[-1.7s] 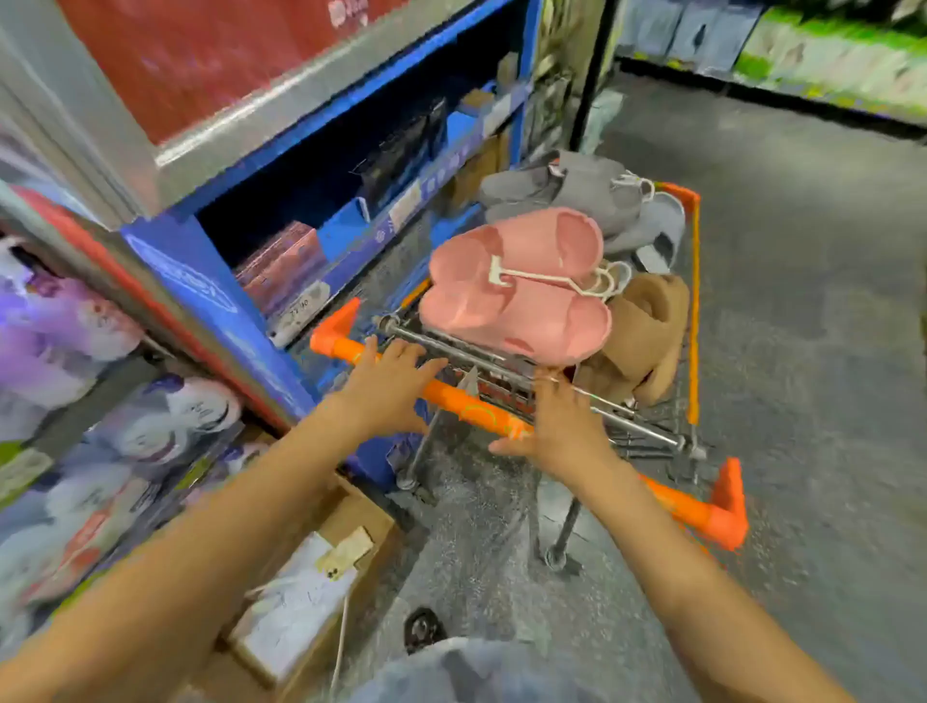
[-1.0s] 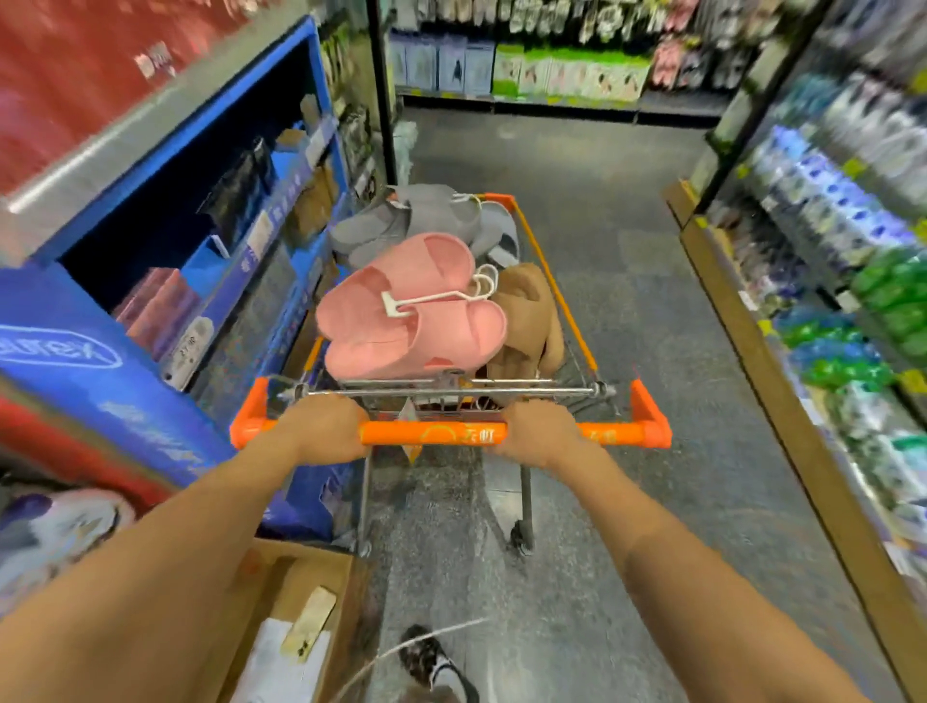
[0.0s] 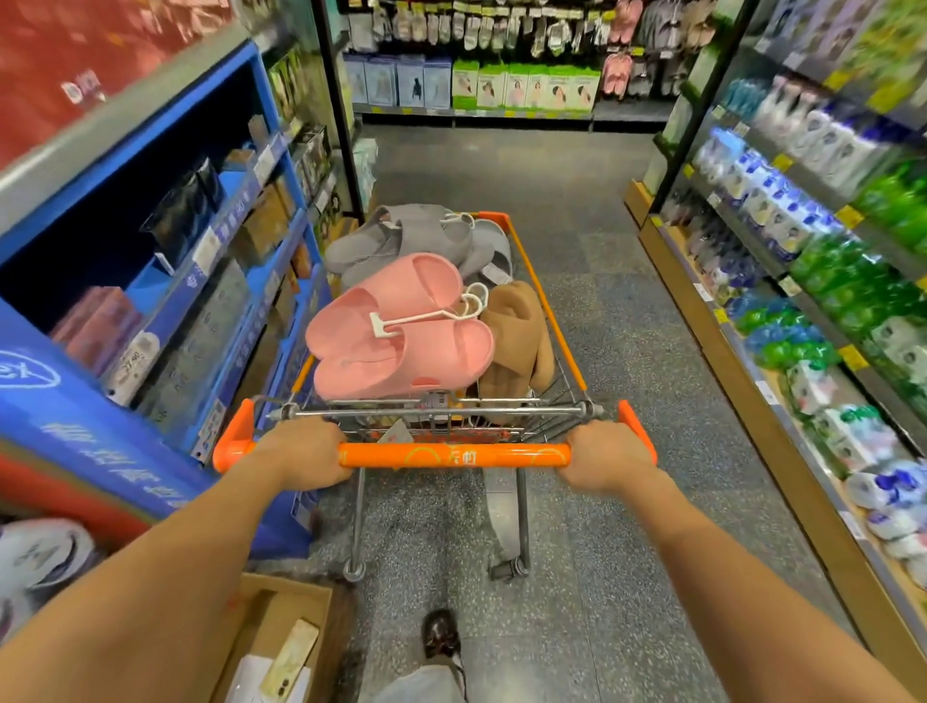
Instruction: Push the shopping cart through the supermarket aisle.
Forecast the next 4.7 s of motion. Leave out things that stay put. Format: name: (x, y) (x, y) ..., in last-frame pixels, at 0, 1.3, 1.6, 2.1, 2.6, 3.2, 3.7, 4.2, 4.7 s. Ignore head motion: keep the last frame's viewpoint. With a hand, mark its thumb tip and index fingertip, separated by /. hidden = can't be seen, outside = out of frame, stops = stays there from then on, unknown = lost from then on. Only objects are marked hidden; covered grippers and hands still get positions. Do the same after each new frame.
orange-handled shopping cart: (437, 377) (526, 185) (545, 145) (555, 105) (556, 71) (571, 42) (583, 30) (603, 18) (635, 11)
left hand: (344, 467)/(323, 471) (477, 229)/(466, 225) (498, 186)/(490, 182) (516, 138)/(506, 139) (524, 97)/(517, 96) (542, 61)/(537, 56) (555, 44)/(551, 45) (574, 31)/(569, 32) (604, 24)/(601, 18)
right hand: (557, 459)/(579, 469) (600, 235)/(611, 234) (607, 191)/(619, 186) (605, 139)/(615, 133) (598, 101)/(605, 95) (605, 69)/(610, 70) (610, 51)/(616, 54) (622, 38)/(626, 37) (649, 32)/(651, 34)

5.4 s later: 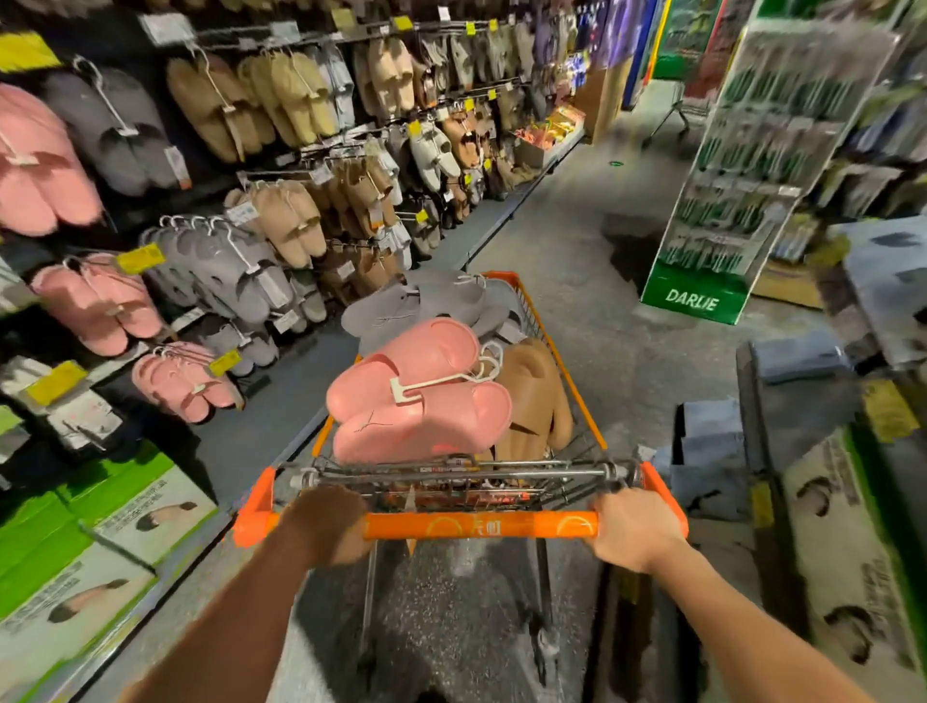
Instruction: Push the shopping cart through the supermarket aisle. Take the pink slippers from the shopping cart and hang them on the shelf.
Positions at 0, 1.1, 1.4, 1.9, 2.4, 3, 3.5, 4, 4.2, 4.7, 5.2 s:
orange-handled shopping cart: (461, 438) (574, 273) (584, 266) (577, 271) (568, 275) (569, 271) (569, 253) stops
pair of pink slippers: (417, 394) (417, 394) (417, 394) (417, 394) (417, 394) (417, 394) (563, 211) (571, 197) (571, 145) (456, 85) (272, 213)
left hand: (368, 532)/(351, 525) (513, 298)/(501, 296) (524, 288)/(512, 286) (513, 297)/(503, 290) (502, 297)/(496, 299) (512, 287)/(505, 289) (553, 231)/(538, 234) (557, 223)/(558, 227) (552, 189)/(555, 185) (434, 118)/(437, 117) (256, 217)/(259, 216)
right hand: (583, 521)/(595, 532) (641, 325)/(645, 332) (647, 316)/(651, 322) (639, 324)/(645, 331) (625, 323)/(634, 330) (621, 321)/(635, 321) (611, 222)/(610, 238) (615, 209)/(608, 214) (600, 154)/(600, 150) (461, 28)/(459, 33) (249, 143)/(241, 147)

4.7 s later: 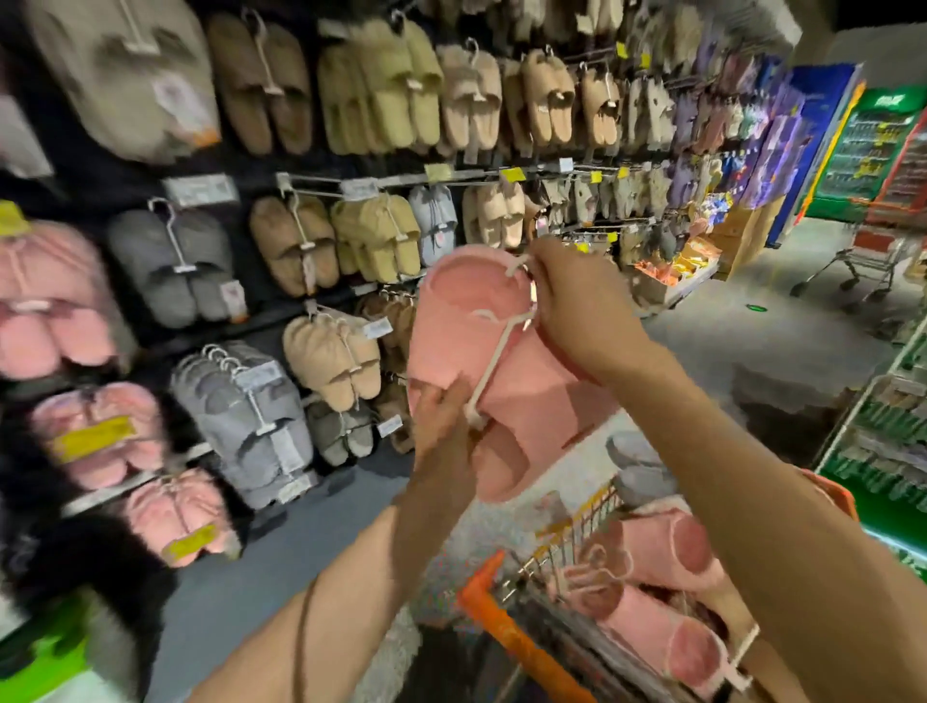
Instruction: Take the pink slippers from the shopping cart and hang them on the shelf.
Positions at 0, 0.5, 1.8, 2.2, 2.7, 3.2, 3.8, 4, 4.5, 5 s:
pair of pink slippers: (500, 370) (166, 474) (68, 287) (40, 274) outside outside outside stops
pair of pink slippers: (659, 594) (659, 594) (659, 594) (659, 594) (659, 594) (659, 594) (659, 594) (659, 594) (659, 594) (631, 582)
left hand: (469, 379)/(472, 382) (150, 487)/(144, 495) (55, 295)/(43, 294) (42, 290)/(32, 277) (10, 288)/(0, 275) outside (237, 311)/(236, 322) (330, 319)/(330, 325) (585, 404)/(587, 408) (665, 520)/(685, 540)
right hand: (535, 261)/(533, 262) (178, 374)/(176, 371) (59, 224)/(65, 233) (20, 213)/(23, 222) (2, 216)/outside outside (256, 284)/(264, 281) (390, 316)/(402, 312) (664, 483)/(676, 482) (680, 557)/(688, 569)

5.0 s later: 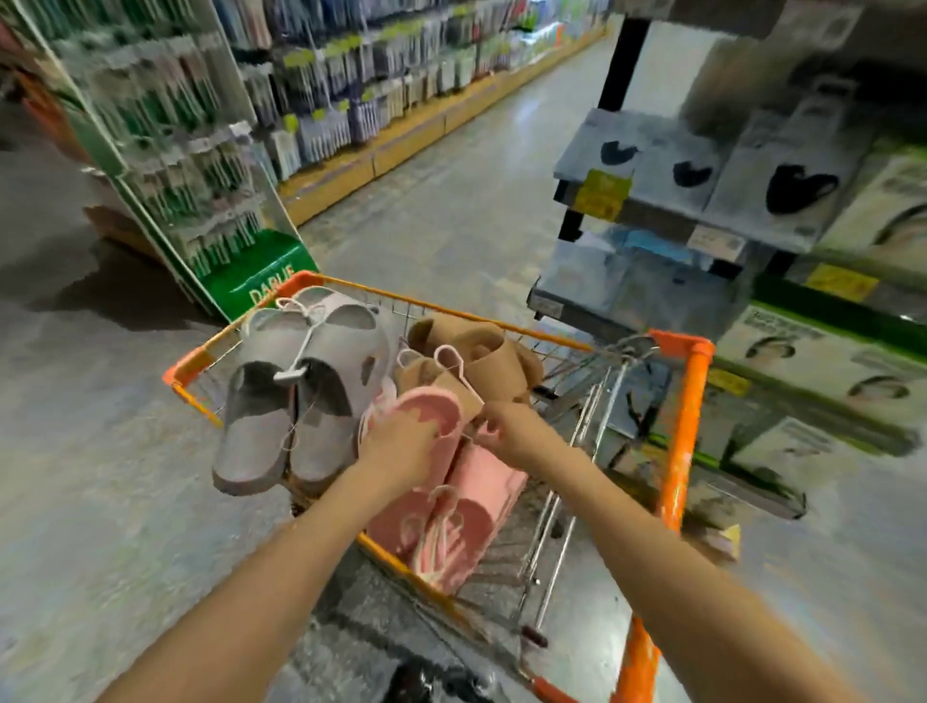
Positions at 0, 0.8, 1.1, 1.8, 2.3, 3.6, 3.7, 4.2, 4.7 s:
pair of pink slippers: (442, 490) (441, 491) (452, 477) (443, 367) outside hidden hidden hidden hidden
left hand: (446, 438)/(438, 423) (449, 449)/(455, 437) (460, 433)/(460, 433) (401, 324)/(418, 288) outside unknown
right hand: (477, 434)/(480, 429) (491, 425)/(495, 439) (490, 396)/(495, 409) (415, 215)/(422, 223) unknown

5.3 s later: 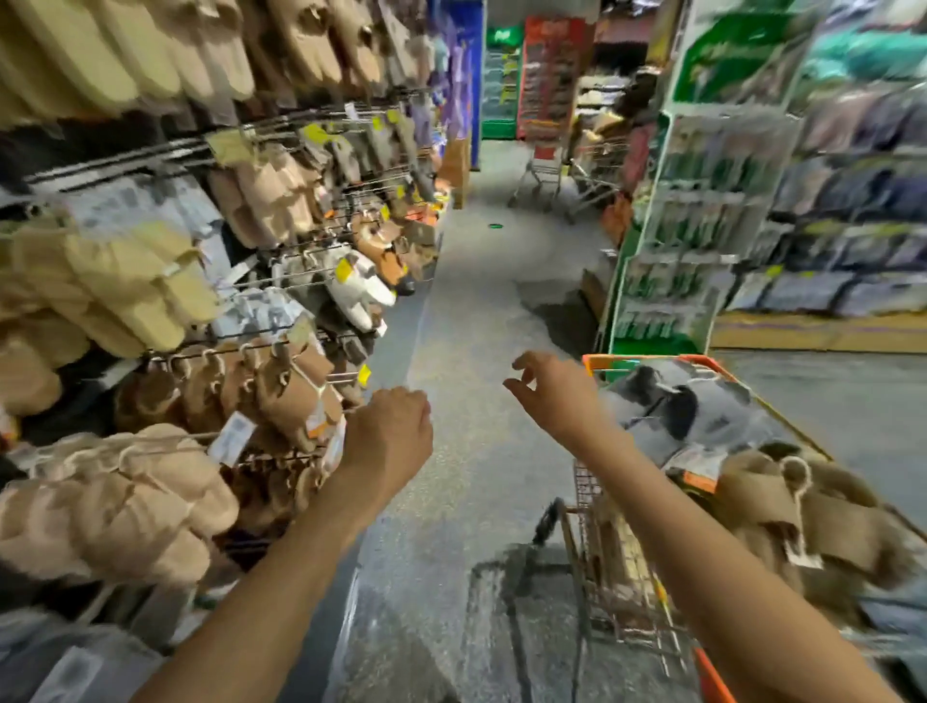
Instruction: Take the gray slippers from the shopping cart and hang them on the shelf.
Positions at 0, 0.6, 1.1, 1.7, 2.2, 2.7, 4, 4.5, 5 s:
pair of gray slippers: (681, 413) (681, 413) (677, 397) (667, 407) (702, 365) (620, 327) outside outside outside
left hand: (430, 399)/(425, 409) (686, 386)/(678, 386) (676, 384)/(661, 380) (671, 396)/(656, 396) (689, 380)/(671, 383) (631, 381)/(596, 388) (46, 510)/(27, 567) outside outside
right hand: (505, 376)/(512, 362) (837, 422)/(840, 427) (738, 343)/(748, 347) (723, 365)/(723, 379) (754, 307)/(755, 321) (648, 240)/(657, 249) outside unknown

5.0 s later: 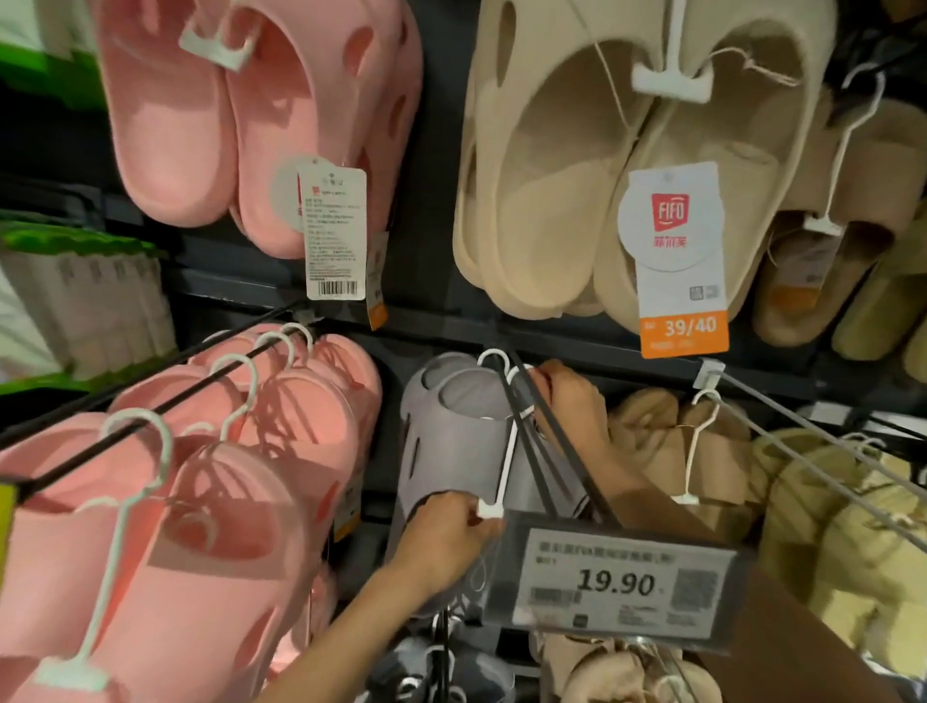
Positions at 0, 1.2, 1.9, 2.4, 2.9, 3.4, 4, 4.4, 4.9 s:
pair of gray slippers: (485, 471) (474, 494) hidden hidden hidden hidden hidden hidden hidden
left hand: (493, 529)/(483, 542) (633, 636)/(614, 672) unknown
right hand: (533, 368)/(541, 379) (734, 539)/(737, 514) unknown

